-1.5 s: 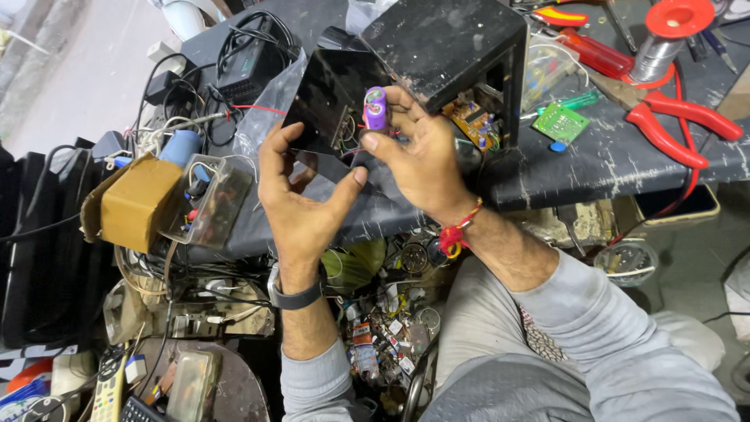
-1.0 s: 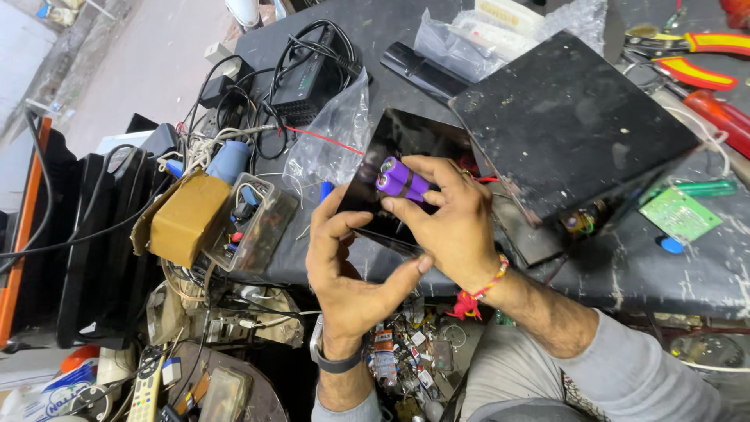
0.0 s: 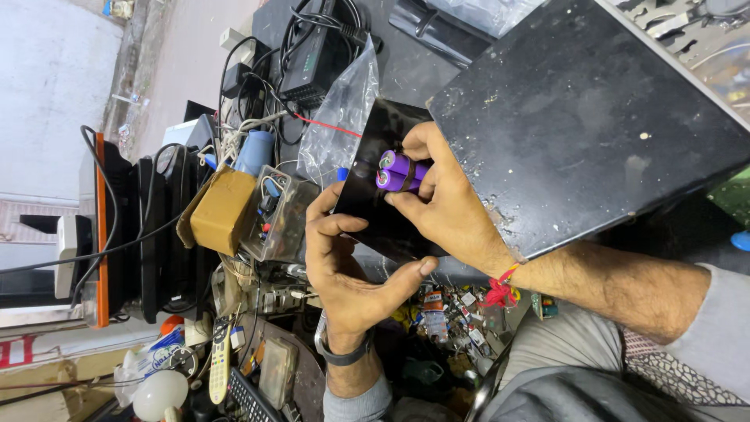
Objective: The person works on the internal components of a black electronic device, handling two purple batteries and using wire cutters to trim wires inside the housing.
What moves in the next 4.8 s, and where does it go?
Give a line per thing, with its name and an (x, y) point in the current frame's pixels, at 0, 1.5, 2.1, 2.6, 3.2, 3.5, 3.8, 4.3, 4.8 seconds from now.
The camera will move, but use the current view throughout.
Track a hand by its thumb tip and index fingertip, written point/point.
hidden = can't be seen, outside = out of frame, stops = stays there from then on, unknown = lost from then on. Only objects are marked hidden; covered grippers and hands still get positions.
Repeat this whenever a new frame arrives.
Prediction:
black U-shaped metal cover: (387, 182) (392, 184) (395, 181) (395, 182) (395, 183) (397, 183) (398, 177) (394, 173) (401, 165)
left hand: (428, 264)/(364, 219) (411, 279)/(376, 234) (400, 207)/(376, 165) (409, 204)/(374, 157) (394, 188)/(360, 154) (401, 189)/(371, 146) (404, 187)/(367, 147) (407, 191)/(379, 138) (410, 182)/(381, 137)
right hand: (396, 199)/(407, 148) (400, 193)/(411, 158) (404, 206)/(414, 166) (404, 213)/(410, 172) (388, 210)/(404, 153) (400, 212)/(415, 141) (407, 202)/(413, 150) (408, 213)/(423, 132) (406, 200)/(418, 143)

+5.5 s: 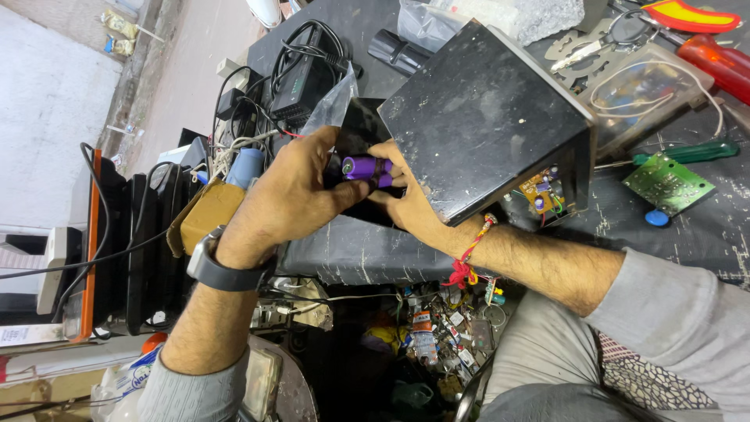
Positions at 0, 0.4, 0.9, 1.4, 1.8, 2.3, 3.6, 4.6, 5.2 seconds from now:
purple two-cell battery pack: (367, 171) (366, 167) (360, 169) (365, 172) (359, 176) (361, 170) (382, 171) (382, 175) (378, 178)
black U-shaped metal cover: (363, 164) (363, 162) (357, 165) (363, 172) (365, 176) (380, 188) (387, 170) (397, 168) (402, 181)
black speaker box: (489, 129) (489, 129) (489, 129) (489, 129) (489, 129) (489, 129) (489, 129) (489, 129) (535, 130)
left hand: (362, 190)/(358, 160) (364, 179)/(350, 129) (359, 186)/(346, 166) (365, 188)/(345, 164) (368, 190)/(344, 176) (370, 181)/(337, 173) (382, 178)/(351, 167) (381, 170)/(347, 156) (380, 177)/(348, 167)
right hand: (366, 198)/(371, 153) (366, 197)/(369, 150) (360, 199)/(363, 154) (370, 200)/(371, 158) (374, 206)/(370, 163) (369, 206)/(368, 167) (387, 206)/(391, 158) (641, 190)/(722, 128) (589, 115)/(632, 66)

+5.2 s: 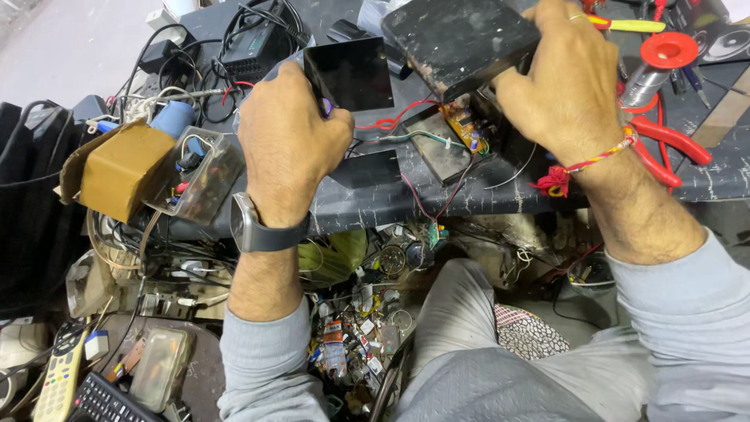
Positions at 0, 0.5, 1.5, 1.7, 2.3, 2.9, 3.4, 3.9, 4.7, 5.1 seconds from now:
purple two-cell battery pack: (329, 109) (348, 171) (353, 188) (357, 171) (367, 179) (358, 185) (401, 196) (407, 197) (410, 200) (415, 198)
black U-shaped metal cover: (352, 115) (366, 147) (375, 157) (360, 153) (366, 164) (346, 172) (381, 173) (385, 177) (395, 179) (395, 179)
black speaker box: (463, 64) (519, 142) (544, 144) (531, 104) (407, 77) (373, 106) stops
small green circuit board with pink leads: (436, 236) (445, 247) (427, 246) (442, 241) (427, 249) (429, 247) hidden hidden (450, 261) (472, 278)
left hand: (332, 107)/(302, 94) (358, 166)/(334, 161) (364, 176)/(317, 157) (356, 181)/(287, 161) (362, 185)/(316, 170) (361, 190)/(300, 180) (397, 207)/(366, 210) (401, 213)/(363, 201) (400, 238)/(335, 218) (418, 228)/(389, 199)
right hand: (498, 60)/(525, 25) (523, 177)/(593, 147) (581, 175)/(604, 165) (575, 104)/(604, 88) (453, 41)/(461, 20) (458, 93)/(467, 52) (451, 208)/(469, 181) (458, 216)/(479, 181) (442, 257)/(448, 246) (455, 252)/(476, 233)

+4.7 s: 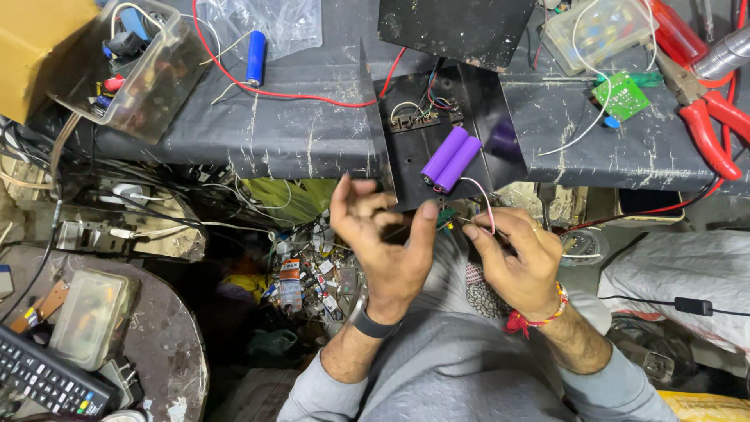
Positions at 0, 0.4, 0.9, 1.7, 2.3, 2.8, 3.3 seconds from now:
purple two-cell battery pack: (451, 159) (458, 158) (462, 204) (479, 238) (471, 171) (460, 171) (495, 207)
small dark metal clamp: hidden (529, 241) (519, 248) hidden hidden hidden (571, 225)
small green circuit board with pink leads: (449, 220) (473, 241) hidden hidden hidden hidden hidden
left hand: (431, 206)/(348, 174) (455, 195)/(426, 157) (454, 225)/(431, 184) (464, 282)/(418, 207) (459, 228)/(460, 213) (453, 221)/(452, 208) (434, 219)/(430, 213)
right hand: (472, 229)/(485, 218) (492, 225)/(522, 207) (484, 239)/(507, 216) (503, 255)/(513, 225) (500, 187)/(500, 171) (483, 180)/(497, 175) (539, 214)/(554, 207)

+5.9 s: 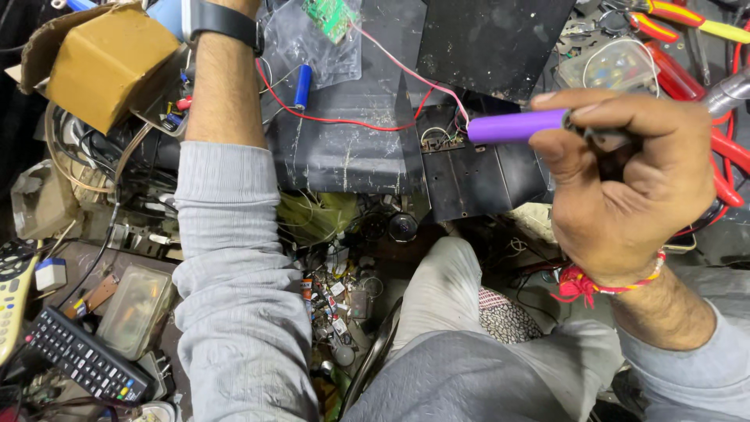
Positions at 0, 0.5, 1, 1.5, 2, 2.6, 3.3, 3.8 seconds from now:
purple two-cell battery pack: (518, 127) (474, 186) (462, 166) (454, 165) (460, 169) stops
small dark metal clamp: (604, 138) (480, 245) (472, 224) (460, 213) (469, 253) (459, 197) (459, 169) (456, 163)
right hand: (539, 134)/(604, 119) (460, 221)/(484, 210) (478, 214)/(470, 194) (471, 202)/(462, 184) (474, 253)/(479, 221) (488, 209)/(486, 187) (488, 169)/(487, 165) (482, 172)/(477, 152)

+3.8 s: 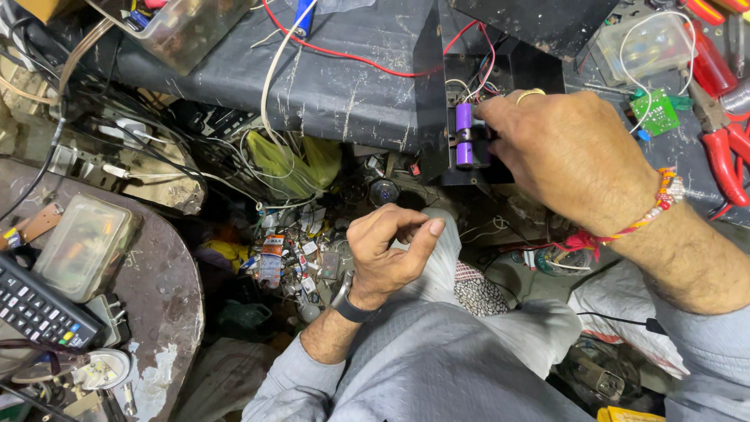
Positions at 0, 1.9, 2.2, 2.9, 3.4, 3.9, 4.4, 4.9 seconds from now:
small dark metal clamp: (470, 135) (516, 260) (524, 267) (516, 267) (522, 284) (509, 279) (507, 266) (490, 260)
red-handled pliers: (723, 147) (708, 306) (525, 321) (517, 322) (514, 323) (496, 299) stops
left hand: (439, 221)/(424, 221) (505, 267)/(504, 266) (516, 270)/(513, 270) (514, 272)/(514, 271) (517, 281)/(520, 277) (509, 275)/(512, 268) (506, 266)/(504, 265) (482, 264)/(486, 267)
right hand: (499, 147)/(496, 124) (683, 314)/(659, 310) (522, 343)/(515, 320) (508, 331)/(510, 316) (486, 326)/(505, 331) (475, 307)/(480, 295) (476, 312)/(494, 308) (482, 310)/(474, 293)

